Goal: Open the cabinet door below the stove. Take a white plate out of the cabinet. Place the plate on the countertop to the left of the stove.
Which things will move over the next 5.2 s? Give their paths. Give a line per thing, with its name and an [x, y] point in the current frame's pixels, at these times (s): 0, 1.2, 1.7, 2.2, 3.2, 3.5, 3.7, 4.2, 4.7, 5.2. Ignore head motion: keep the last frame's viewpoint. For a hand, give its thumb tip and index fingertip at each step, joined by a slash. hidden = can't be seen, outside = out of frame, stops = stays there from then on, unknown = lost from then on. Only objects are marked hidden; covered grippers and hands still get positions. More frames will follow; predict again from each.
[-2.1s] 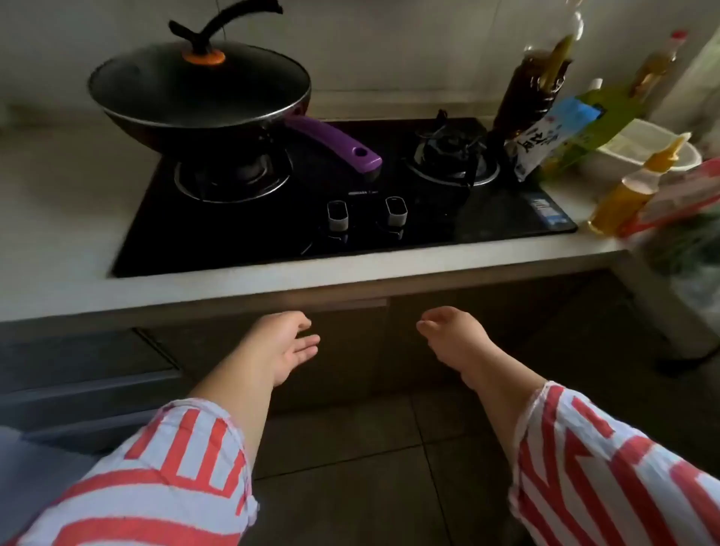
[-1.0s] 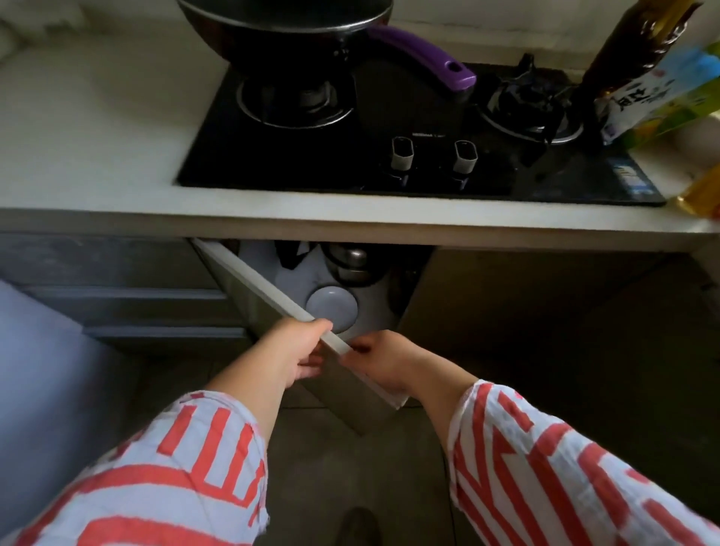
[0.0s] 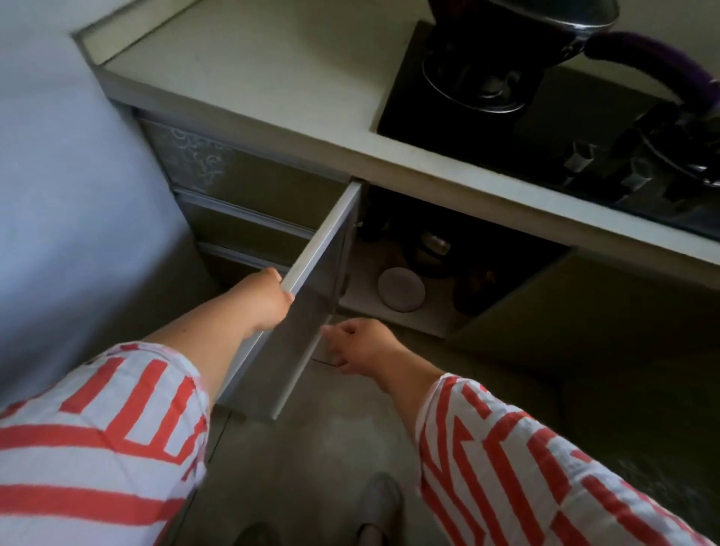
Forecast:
cabinet door with silver edge: [295, 326] [269, 288] stops
white plate with dark rim: [402, 288] [402, 288] [402, 288] [399, 291] [425, 283] [434, 277] [420, 263] [380, 109] [316, 47] [314, 58]
left hand: [292, 290]/[276, 281] [378, 303]/[383, 303] [366, 307]/[368, 305] [354, 310]/[357, 308] [385, 284]/[378, 276] [379, 288]/[374, 281] [359, 277]/[350, 271] [315, 117]/[326, 110] [256, 55]/[271, 47] [261, 59]/[274, 53]
right hand: [318, 327]/[321, 343] [417, 332]/[416, 332] [407, 317]/[417, 315] [403, 306]/[398, 315] [463, 305]/[458, 302] [484, 294]/[471, 295] [479, 276]/[463, 281] [447, 130]/[431, 126] [371, 78]/[363, 77] [359, 84]/[355, 91]

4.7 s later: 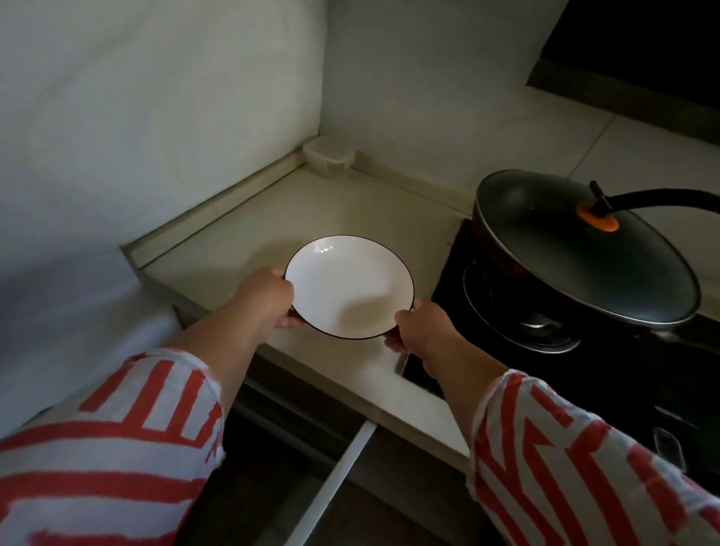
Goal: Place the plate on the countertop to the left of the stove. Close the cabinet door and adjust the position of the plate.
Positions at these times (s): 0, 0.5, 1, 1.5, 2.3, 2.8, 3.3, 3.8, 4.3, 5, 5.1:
cabinet door with silver edge: [335, 495] [335, 495] [335, 495] [335, 495] outside [437, 534] [440, 501] [424, 490] [407, 486] stops
left hand: [285, 292]/[304, 280] [296, 274]/[311, 263] [282, 300]/[286, 288] [300, 544]/[290, 500] outside outside [537, 540]/[515, 506] [499, 533]/[478, 501] [378, 407]/[372, 392] [298, 250]/[299, 254] [296, 252]/[301, 253]
right hand: [404, 318]/[396, 313] [393, 306]/[388, 305] [418, 344]/[415, 338] outside outside outside outside outside [544, 484]/[527, 448] [396, 259]/[405, 280] [401, 279]/[401, 302]

